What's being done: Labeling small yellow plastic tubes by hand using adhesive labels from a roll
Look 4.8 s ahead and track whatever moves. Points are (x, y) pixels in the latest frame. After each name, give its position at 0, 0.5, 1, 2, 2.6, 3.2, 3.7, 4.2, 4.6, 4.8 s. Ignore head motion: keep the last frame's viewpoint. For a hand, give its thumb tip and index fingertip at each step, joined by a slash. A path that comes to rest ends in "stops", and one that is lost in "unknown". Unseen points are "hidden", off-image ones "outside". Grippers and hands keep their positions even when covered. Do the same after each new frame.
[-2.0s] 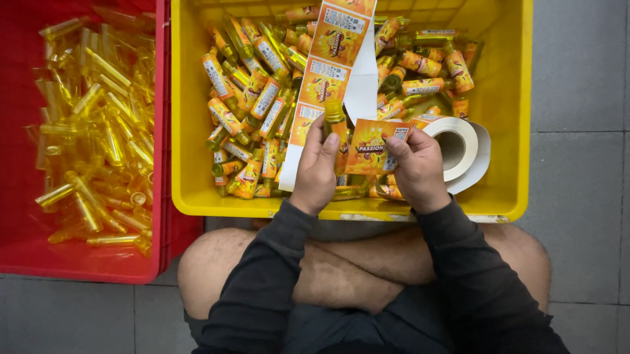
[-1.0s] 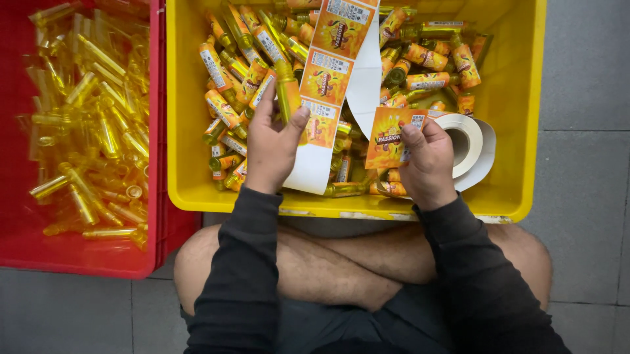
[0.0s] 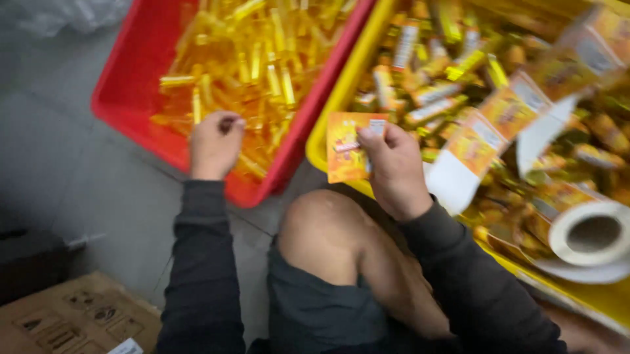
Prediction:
orange Passion label: (354, 147) (297, 138) (369, 114) (572, 202) (560, 205) (553, 204) (554, 201) (556, 200) stops
yellow plastic tube: hidden hidden (316, 86) (536, 161) (528, 175) (533, 175) (527, 181) (531, 180) (534, 180) (540, 180)
left hand: (241, 125)/(238, 120) (270, 135)/(263, 120) (299, 107)/(278, 96) (542, 163)/(542, 149) (533, 162)/(532, 144) (526, 160)/(535, 145) (517, 167)/(526, 151) (525, 168)/(534, 149) (530, 170)/(540, 148) (540, 176)/(548, 149)
right hand: (363, 128)/(363, 133) (303, 120)/(303, 126) (382, 97)/(378, 99) (584, 199)/(586, 192) (575, 195)/(574, 190) (565, 194)/(566, 190) stops

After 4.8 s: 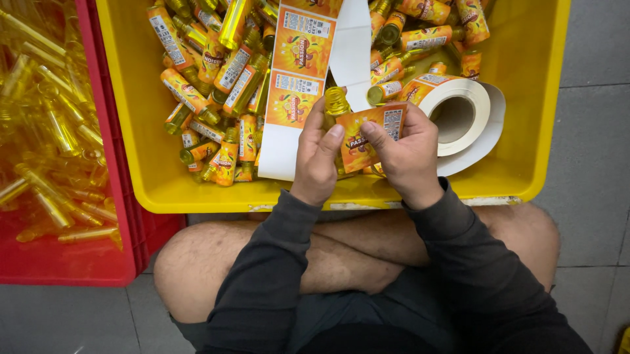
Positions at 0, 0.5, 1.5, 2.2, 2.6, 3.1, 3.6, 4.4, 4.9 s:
orange Passion label: (369, 138) (370, 137) (367, 132) (369, 126) (358, 118) (344, 108) (345, 111) (355, 101) (360, 103)
yellow plastic tube: (341, 130) (343, 129) (341, 126) (342, 122) (332, 116) (320, 113) (325, 116) (336, 114) (343, 118)
left hand: (333, 129)/(335, 91) (348, 133)/(340, 89) (364, 145)/(331, 92) (374, 159)/(342, 88) (340, 115)/(332, 83) (326, 109)/(318, 82) (332, 121)/(318, 93) (341, 122)/(326, 90) (344, 127)/(332, 98)
right hand: (367, 126)/(374, 116) (367, 124)/(375, 116) (389, 103)/(384, 112) (396, 94)/(389, 106) (380, 102)/(378, 107) (356, 123)/(362, 105) (354, 131)/(364, 108) (372, 112)/(381, 96) (377, 111)/(392, 96)

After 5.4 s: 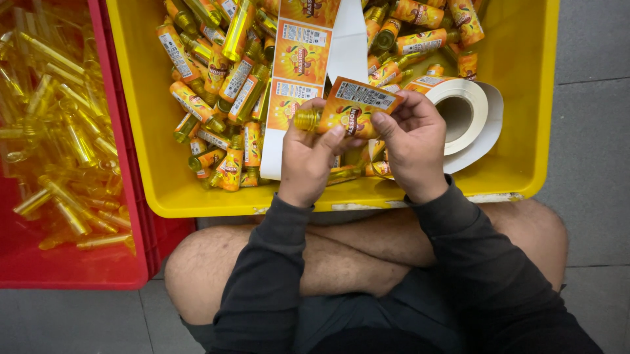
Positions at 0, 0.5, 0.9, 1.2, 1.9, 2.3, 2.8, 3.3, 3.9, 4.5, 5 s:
orange Passion label: (356, 108) (361, 106) (368, 107) (364, 106) (361, 108) (362, 113) stops
yellow plastic tube: (341, 123) (348, 119) (354, 119) stops
left hand: (338, 131)/(331, 106) (343, 130)/(332, 103) (349, 136)/(335, 108) (344, 131)/(333, 103) (346, 143)/(327, 110) (343, 140)/(326, 114) (351, 144)/(330, 119) (345, 143)/(320, 117) (346, 141)/(320, 119) (355, 142)/(316, 116) (348, 140)/(319, 117)
right hand: (375, 113)/(390, 99) (381, 112)/(400, 97) (354, 135)/(372, 98) (378, 118)/(381, 83) (383, 125)/(387, 80) (383, 129)/(383, 90) (370, 134)/(382, 100) (370, 135)/(381, 104) (376, 132)/(386, 107) (365, 136)/(384, 107) (359, 133)/(378, 103)

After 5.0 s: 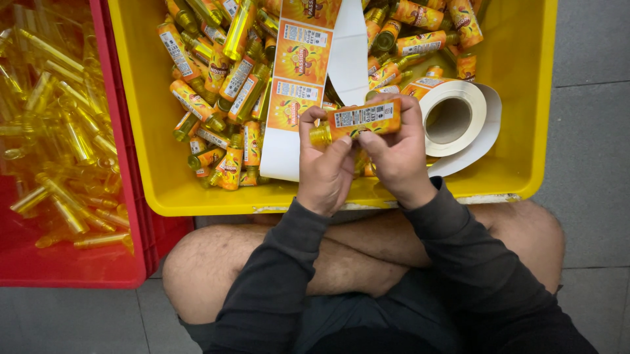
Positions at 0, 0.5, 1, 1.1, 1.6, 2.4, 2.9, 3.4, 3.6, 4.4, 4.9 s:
right hand: (361, 133)/(380, 103) (367, 133)/(381, 96) (366, 133)/(377, 89) (371, 128)/(379, 90) (371, 129)/(387, 82) (373, 127)/(381, 87) (374, 127)/(375, 92) (368, 125)/(387, 80) (365, 125)/(395, 80) (379, 124)/(389, 87) (361, 130)/(384, 93)

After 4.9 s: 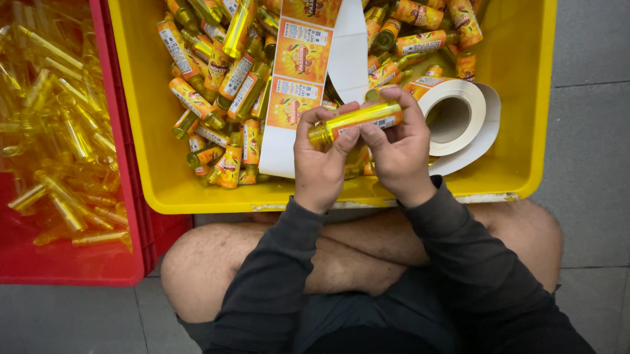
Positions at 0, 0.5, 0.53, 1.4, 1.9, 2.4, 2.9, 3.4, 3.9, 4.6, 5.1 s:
orange Passion label: (364, 120) (363, 121) (362, 121) (364, 112) (462, 55) stops
yellow plastic tube: (355, 122) (354, 124) (353, 124) (353, 113) (485, 47) stops
label strip unwound from a roll: (303, 54) (303, 54) (303, 54) (303, 54) (308, 60) (316, 39) (315, 63) (332, 61) stops
orange Passion label: (293, 103) (293, 103) (293, 103) (293, 103) (306, 114) (336, 140) (470, 90) (217, 186) (54, 229) (102, 195) (322, 160)
yellow plastic tube: hidden hidden hidden hidden hidden hidden hidden hidden hidden (89, 212) (196, 161)
left hand: (350, 132)/(331, 119) (349, 130)/(331, 121) (346, 130)/(330, 121) (300, 114)/(287, 95) (301, 144)/(285, 101) (321, 159)/(339, 126) (279, 164)/(264, 118) (200, 213)/(185, 180) (48, 256)/(32, 248) (103, 214)/(79, 204) (233, 201)/(195, 174)
right hand: (361, 129)/(383, 93) (365, 128)/(383, 101) (371, 126)/(384, 101) (384, 117)/(386, 93) (356, 138)/(367, 112) (341, 149)/(336, 138) (506, 107)/(504, 83) (214, 208)/(220, 128) (30, 225)/(54, 230) (85, 187)/(97, 187) (328, 157)/(319, 136)

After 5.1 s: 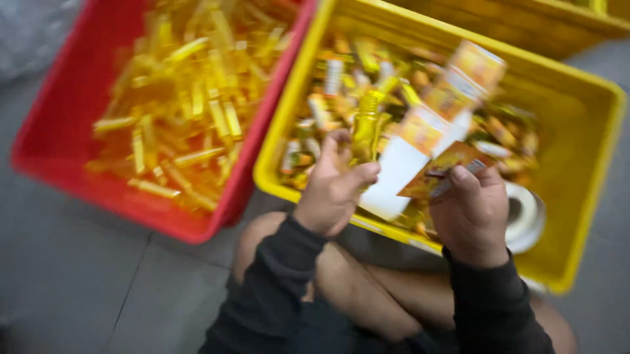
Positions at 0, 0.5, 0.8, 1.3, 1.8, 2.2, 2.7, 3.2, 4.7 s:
orange Passion label: (445, 171) (497, 196) (503, 189) (492, 189) (484, 189) (484, 189) (482, 190) (484, 186) (465, 161)
yellow plastic tube: (365, 130) (458, 170) (472, 168) (459, 172) (458, 175) (458, 175) (461, 177) (472, 173) (444, 160)
left hand: (379, 169)/(353, 139) (457, 175)/(456, 152) (471, 169)/(469, 143) (449, 165)/(453, 146) (444, 166)/(452, 148) (447, 166)/(455, 148) (450, 169)/(460, 151) (488, 208)/(477, 152) (450, 152)/(455, 141)
right hand: (456, 169)/(455, 152) (507, 188)/(502, 191) (508, 180)/(506, 180) (498, 178)/(494, 182) (494, 179)/(491, 179) (494, 178)/(490, 179) (493, 177)/(490, 177) (512, 172)/(498, 184) (458, 194)/(474, 157)

